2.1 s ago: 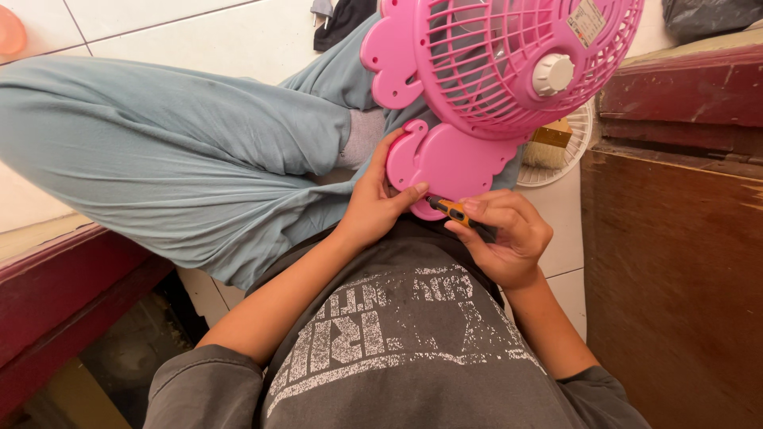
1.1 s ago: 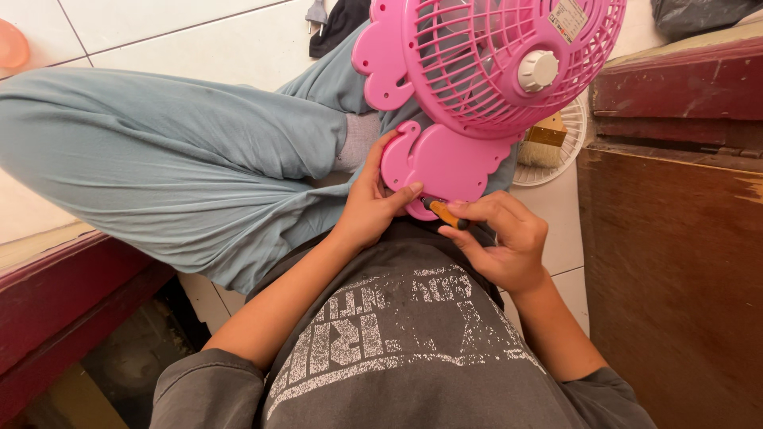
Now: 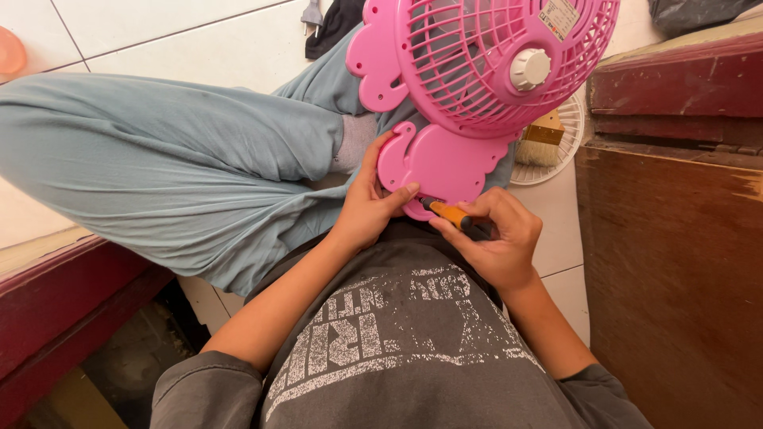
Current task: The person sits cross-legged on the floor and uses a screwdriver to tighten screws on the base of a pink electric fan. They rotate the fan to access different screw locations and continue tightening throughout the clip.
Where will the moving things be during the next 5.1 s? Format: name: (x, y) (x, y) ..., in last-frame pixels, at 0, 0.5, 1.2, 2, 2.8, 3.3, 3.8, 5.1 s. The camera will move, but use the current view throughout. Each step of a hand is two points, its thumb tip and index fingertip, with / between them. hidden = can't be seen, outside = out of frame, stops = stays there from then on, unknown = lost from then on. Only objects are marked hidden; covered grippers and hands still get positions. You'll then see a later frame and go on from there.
pink electric fan: (483, 75) (479, 73) (489, 63) (492, 53) (495, 57) (493, 57) stops
orange and black screwdriver: (451, 214) (503, 196) (512, 176) (530, 151) (510, 145) (505, 145) stops
left hand: (416, 190)/(398, 133) (413, 189)/(395, 132) (432, 183)/(401, 126) (461, 157)/(435, 127) stops
right hand: (439, 218)/(464, 210) (520, 196)/(541, 196) (563, 169)/(535, 161) (533, 165)/(553, 148) (492, 163)/(529, 143) (514, 156)/(521, 140) (520, 159)/(528, 140) (499, 163)/(515, 152)

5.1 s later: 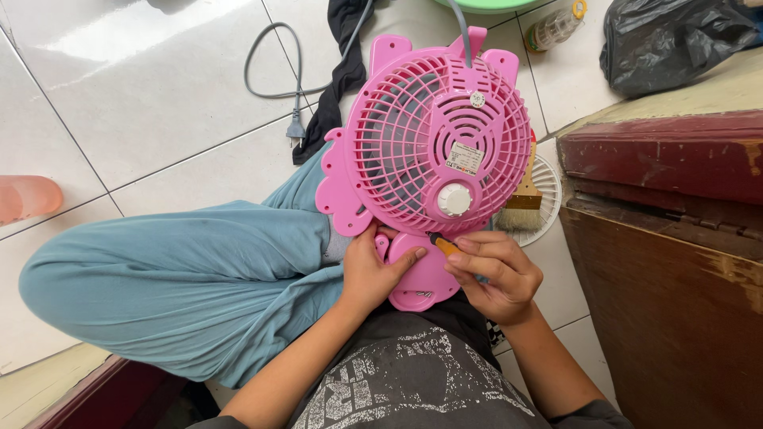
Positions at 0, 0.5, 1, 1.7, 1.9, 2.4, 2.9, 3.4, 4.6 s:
right hand: (447, 262)/(456, 256) (460, 265)/(454, 248) (445, 264)/(466, 256) (464, 263)/(458, 247) (454, 269)/(458, 253) (430, 259)/(468, 252) (461, 263)/(456, 247) (444, 261)/(468, 256) (439, 265)/(452, 240)

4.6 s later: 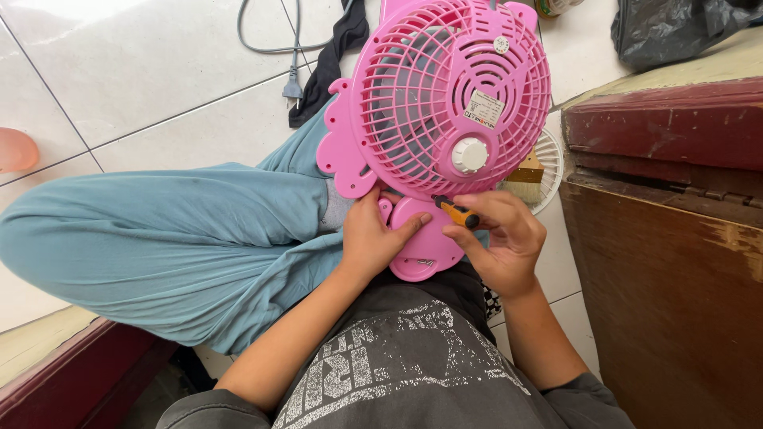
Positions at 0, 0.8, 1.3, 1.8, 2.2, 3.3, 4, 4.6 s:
right hand: (450, 228)/(465, 203) (451, 216)/(485, 217) (467, 226)/(468, 207) (446, 222)/(474, 216) (464, 227)/(465, 208) (463, 227)/(460, 209) (446, 224)/(479, 211) (466, 221)/(483, 200)

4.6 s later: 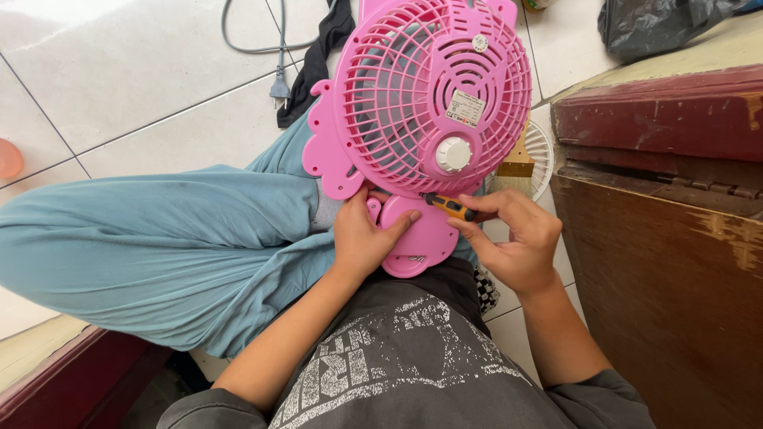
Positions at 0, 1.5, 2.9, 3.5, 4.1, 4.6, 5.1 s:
pink electric fan: (426, 112) (433, 112) (416, 119) (415, 121) (414, 132) (415, 140) (414, 139)
orange and black screwdriver: (451, 207) (481, 253) (464, 226) (435, 234) (523, 242) (484, 269) (472, 269)
left hand: (417, 217)/(388, 189) (383, 234)/(360, 199) (337, 191)/(341, 175) (342, 196)/(342, 178) (335, 181)/(332, 158) (329, 168)/(325, 139) (327, 166)/(323, 136)
right hand: (453, 219)/(468, 198) (522, 218)/(490, 221) (511, 225)/(495, 208) (470, 243)/(470, 219) (561, 226)/(538, 215) (460, 261)/(462, 251) (450, 265)/(453, 254)

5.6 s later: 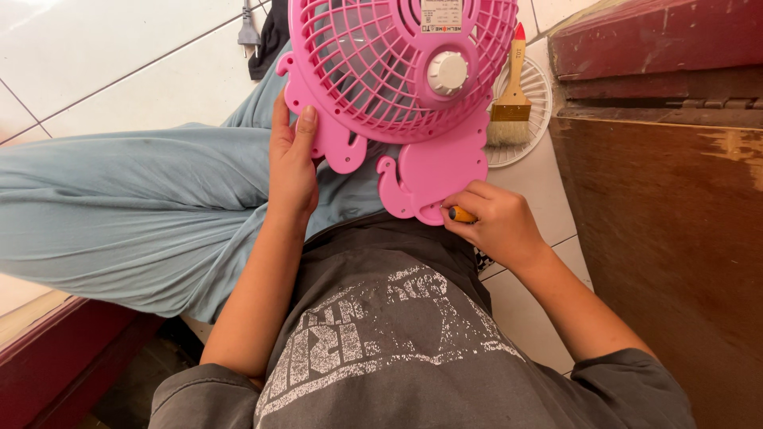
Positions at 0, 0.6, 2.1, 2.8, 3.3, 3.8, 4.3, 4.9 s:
pink electric fan: (403, 72) (403, 69) (402, 40) (392, 22) (397, 23) (397, 23) (394, 22) (407, 56)
orange and black screwdriver: (461, 214) (478, 207) (456, 192) (356, 159) (339, 164) (340, 156) (335, 159) (463, 179)
left hand: (309, 108)/(302, 77) (311, 110)/(304, 78) (314, 134)/(297, 98) (307, 142)/(296, 100) (308, 140)/(298, 102) (308, 140)/(298, 101) (308, 139)/(297, 100) (304, 133)/(292, 96)
right hand: (445, 213)/(449, 205) (453, 204)/(458, 197) (430, 201)/(429, 188) (319, 154)/(319, 142) (310, 158)/(310, 144) (315, 161)/(317, 141) (315, 163)/(310, 143) (429, 180)/(426, 164)

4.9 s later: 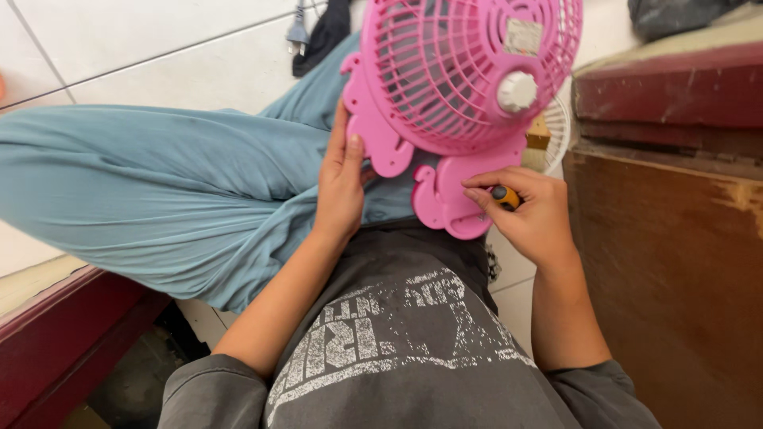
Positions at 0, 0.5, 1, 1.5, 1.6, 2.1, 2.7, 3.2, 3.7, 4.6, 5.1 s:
pink electric fan: (465, 79) (457, 89) (453, 86) (457, 82) (457, 83) (460, 73) (463, 63) (465, 62) (463, 59) (457, 62) (456, 80)
orange and black screwdriver: (505, 198) (509, 225) (500, 224) (505, 228) (499, 224) (517, 210) (462, 172) (450, 173) (447, 168) (485, 180) (551, 216)
left hand: (356, 135)/(346, 98) (353, 135)/(342, 99) (353, 136)/(341, 101) (357, 137)/(344, 101) (357, 137)/(343, 103) (368, 144)/(347, 110) (395, 172)/(364, 125) (397, 154)/(373, 134) (401, 152)/(372, 138) (385, 139)/(362, 119) (372, 126)/(355, 101)
right hand: (472, 195)/(472, 180) (487, 224)/(493, 214) (483, 223)/(489, 215) (485, 222)/(492, 215) (484, 225)/(490, 218) (487, 206)/(493, 201) (426, 166)/(429, 158) (418, 155)/(426, 151) (415, 144)/(425, 138) (453, 162)/(458, 155) (521, 208)/(526, 196)

